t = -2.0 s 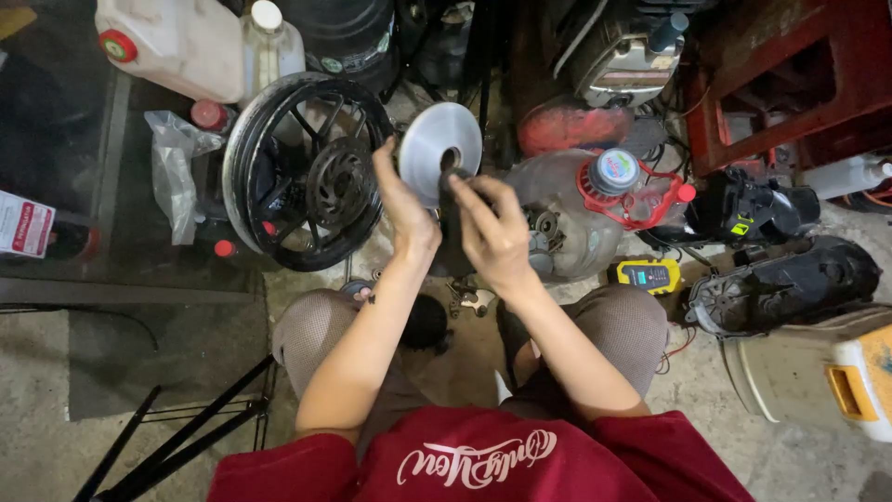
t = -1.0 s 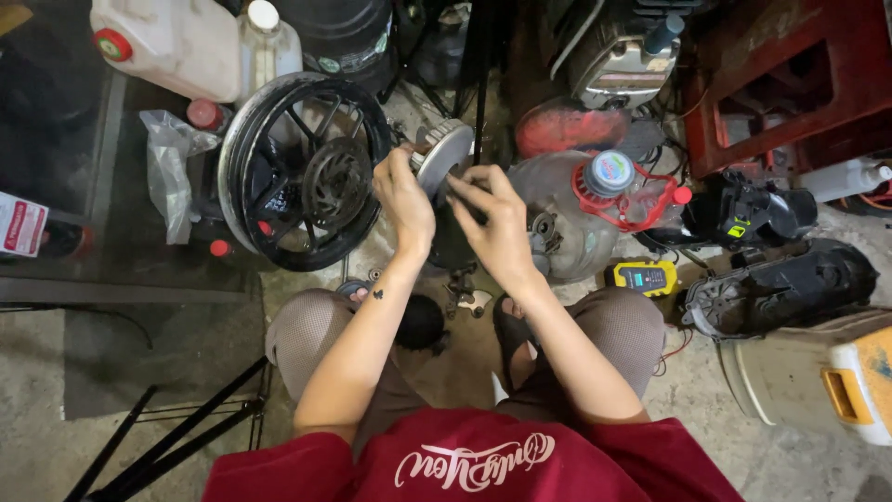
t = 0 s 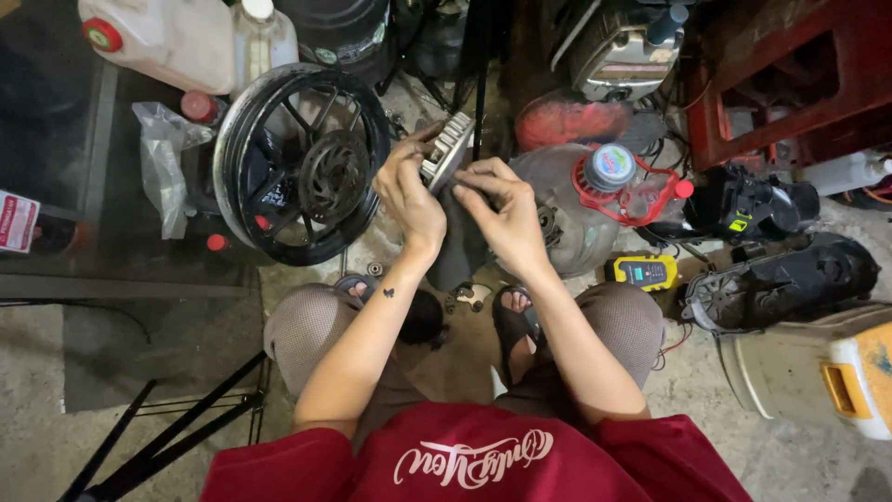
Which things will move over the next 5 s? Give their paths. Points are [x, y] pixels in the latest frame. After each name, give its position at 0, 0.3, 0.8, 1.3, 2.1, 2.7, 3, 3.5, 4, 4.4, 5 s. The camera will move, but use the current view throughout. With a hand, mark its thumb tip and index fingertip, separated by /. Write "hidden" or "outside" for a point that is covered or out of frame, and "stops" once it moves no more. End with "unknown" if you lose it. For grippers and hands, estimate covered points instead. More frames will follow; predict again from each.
silver finned pulley disc: [446, 153] [458, 159] [466, 155] [471, 174] [418, 145] [463, 189] [466, 213] [520, 256] [547, 250] [530, 260] hidden
dark gray sandpaper sheet: [460, 240] [473, 236] [485, 228] [493, 205] [450, 225] [503, 219] [510, 226] [603, 165] [685, 168] [683, 173] [672, 171]
left hand: [416, 155]/[442, 158] [421, 157]/[452, 163] [421, 152]/[454, 161] [452, 132]/[456, 140] [367, 107]/[386, 116] [446, 142]/[456, 162] [464, 162]/[469, 179] [559, 237]/[546, 241] [548, 248]/[549, 250] [528, 261]/[528, 251] [559, 267]/[564, 268]
right hand: [456, 188]/[451, 171] [474, 184]/[464, 177] [496, 173]/[493, 163] [494, 163]/[491, 143] [471, 186]/[455, 171] [517, 156]/[504, 147] [506, 167]/[493, 163] [704, 130]/[697, 115] [802, 147]/[823, 127] [801, 145]/[818, 124] [786, 145]/[803, 121]

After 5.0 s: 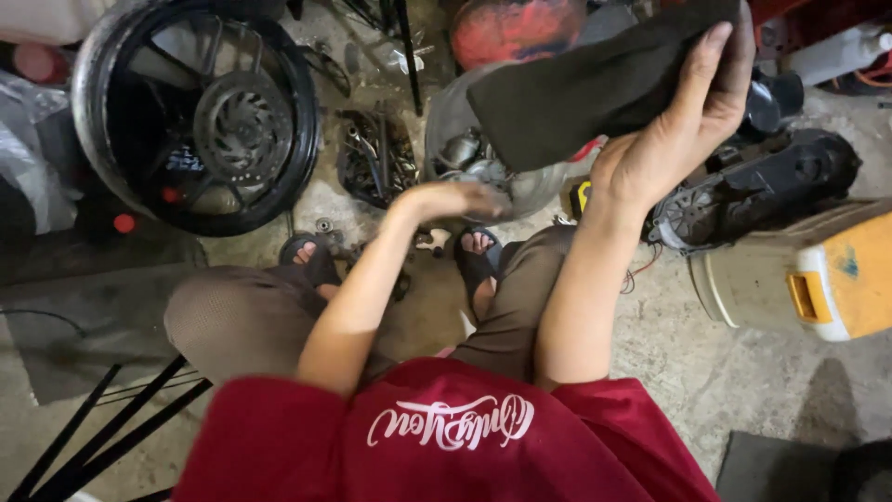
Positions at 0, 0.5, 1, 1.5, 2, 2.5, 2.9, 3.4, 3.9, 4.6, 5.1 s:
dark gray sandpaper sheet: [585, 92] [555, 74] [540, 80] [527, 82] [523, 87] [425, 121] [369, 188] [364, 168] [338, 209] [371, 155] [370, 155]
black plastic cooling fan: hidden [375, 262] [365, 261] [351, 222] [322, 163] [296, 89] [244, 64] [254, 71] [165, 80] [230, 89] [281, 120]
left hand: [499, 210]/[509, 208] [394, 266]/[388, 256] [375, 245]/[357, 230] [398, 223]/[344, 215] [374, 150]/[283, 158] [261, 70]/[274, 44] outside [252, 62]/[265, 37] [245, 89]/[235, 27] [331, 90]/[303, 26] [350, 94]/[340, 39]
right hand: [719, 42]/[742, 5] [672, 15]/outside [646, 12]/outside [625, 12]/outside [610, 9]/outside [435, 56]/[430, 42] [323, 127]/[312, 111] [340, 102]/[333, 83] [330, 139]/[325, 138] [386, 64]/[373, 51] [368, 69]/[362, 57]

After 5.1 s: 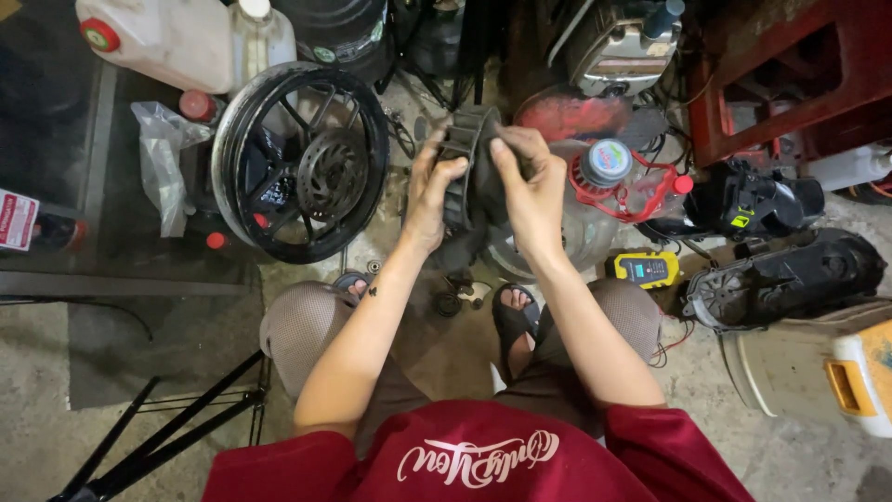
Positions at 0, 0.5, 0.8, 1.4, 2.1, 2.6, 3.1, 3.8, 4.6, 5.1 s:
dark gray sandpaper sheet: [481, 206] [456, 227] [456, 225] [474, 193] [479, 234] [471, 202] [493, 218] [455, 233] [463, 239] [492, 181]
black plastic cooling fan: [467, 170] [456, 155] [438, 149] [452, 168] [450, 165] [447, 160] [454, 153] [442, 155] [424, 147] [411, 138]
left hand: [474, 159]/[464, 118] [420, 137]/[427, 128] [398, 136]/[407, 113] [421, 144]/[427, 149] [414, 150]/[433, 142] [434, 161]/[448, 145] [422, 153]/[439, 133] [406, 145]/[419, 145] [380, 150]/[391, 154] [348, 142]/[358, 144]
right hand: [495, 142]/[489, 133] [446, 183]/[431, 171] [443, 214]/[431, 210] [468, 173]/[453, 152] [463, 187]/[452, 182] [474, 162]/[467, 136] [483, 178]/[477, 172] [438, 193]/[426, 176] [464, 191]/[456, 186] [506, 127]/[481, 133]

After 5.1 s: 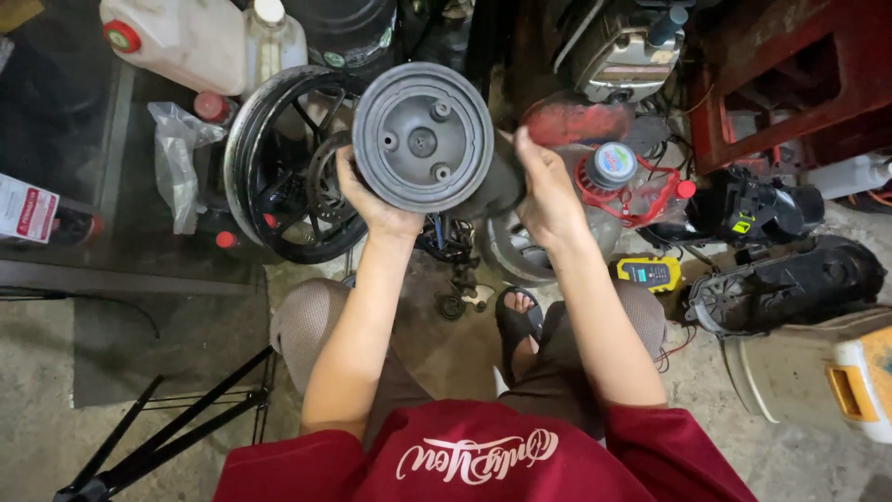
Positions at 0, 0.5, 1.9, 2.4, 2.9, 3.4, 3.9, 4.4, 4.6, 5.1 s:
dark gray sandpaper sheet: [499, 181] [488, 220] [485, 217] [478, 218] [497, 218] [482, 208] [475, 232] [492, 246] [491, 252] [561, 205]
black plastic cooling fan: [422, 138] [439, 140] [452, 166] [441, 166] [448, 169] [444, 162] [458, 154] [479, 166] [479, 167] [439, 195]
left hand: [361, 141]/[371, 143] [368, 128]/[382, 128] [429, 134]/[443, 139] [427, 148]/[430, 166] [423, 140]/[449, 132] [432, 170]/[443, 89] [456, 197]/[433, 92] [474, 204]/[462, 99] [470, 189]/[462, 102] [402, 154]/[414, 173]
right hand: [514, 128]/[489, 135] [489, 157]/[486, 146] [484, 160]/[473, 141] [471, 177]/[458, 160] [489, 163]/[481, 148] [484, 163]/[473, 143] [472, 179]/[459, 178] [478, 197]/[469, 208] [482, 212]/[469, 209] [602, 147]/[602, 132]

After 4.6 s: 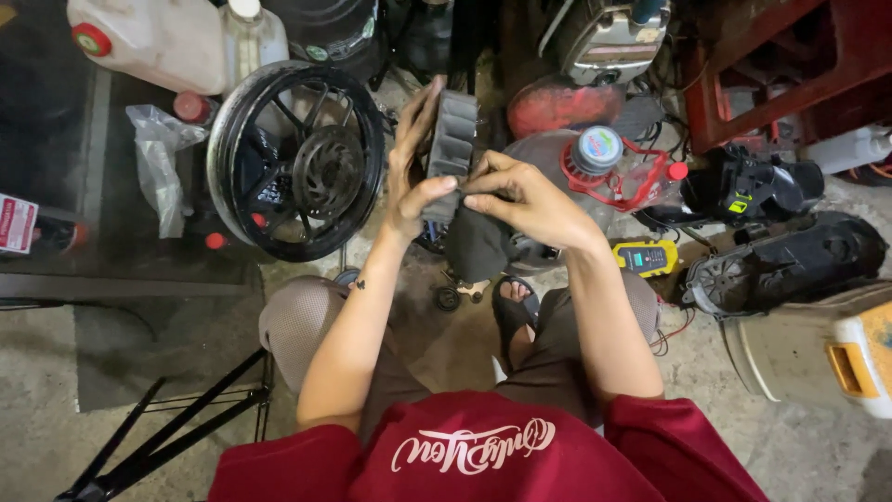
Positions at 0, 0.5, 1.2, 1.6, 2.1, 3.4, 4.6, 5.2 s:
dark gray sandpaper sheet: [477, 243] [547, 191] [638, 150] [638, 149] [634, 149] [594, 138] [462, 186] [449, 223]
black plastic cooling fan: [449, 156] [422, 186] [553, 229] [582, 216] [556, 228] [517, 226] stops
small silver metal flanged part: hidden hidden hidden hidden hidden [451, 263] [442, 144] [405, 141]
left hand: [449, 178]/[438, 89] [385, 145]/[398, 164] [576, 265]/[566, 221] [602, 207]/[597, 203] [572, 235]/[550, 220] [454, 273]/[457, 272] [440, 109]/[443, 125] [397, 102]/[413, 124]
right hand: [465, 201]/[452, 199] [586, 129]/[586, 114] [751, 108]/[755, 87] [741, 108]/[743, 87] [727, 106]/[728, 86] [666, 97]/[661, 77] [463, 148]/[456, 128] [445, 170]/[434, 161]

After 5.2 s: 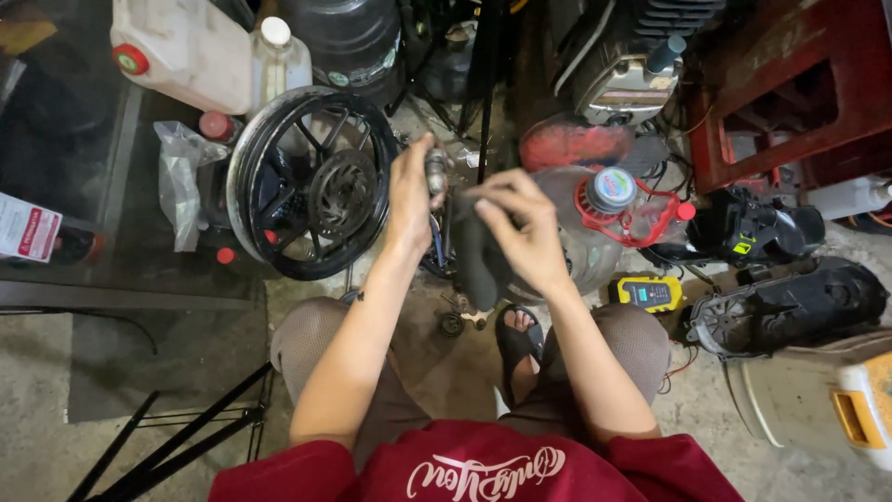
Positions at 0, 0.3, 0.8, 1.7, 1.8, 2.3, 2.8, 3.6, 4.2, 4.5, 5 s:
dark gray sandpaper sheet: [478, 254] [471, 233] [483, 228] [512, 227] [519, 228] [514, 246] [529, 227] [519, 241] [492, 243] [493, 238] [476, 260]
small silver metal flanged part: [436, 173] [451, 191] [461, 180] [462, 180] [484, 193] [475, 189] [494, 210] [489, 219] [476, 185] [469, 184] [459, 177]
left hand: [432, 137]/[444, 157] [456, 149]/[466, 169] [477, 182]/[467, 156] [476, 199]/[443, 101] [494, 215]/[476, 115] [497, 197]/[471, 109] [499, 228]/[510, 126] [498, 228]/[514, 125] [483, 203]/[469, 116] [465, 195]/[450, 116] [457, 189]/[429, 116]
right hand: [478, 204]/[467, 195] [473, 201]/[461, 183] [522, 173]/[515, 161] [528, 177]/[517, 165] [522, 185]/[506, 172] [518, 197]/[505, 189] [530, 183]/[511, 173] [526, 196]/[494, 198] [510, 194]/[491, 178] [502, 202]/[493, 188] [492, 218]/[472, 208]

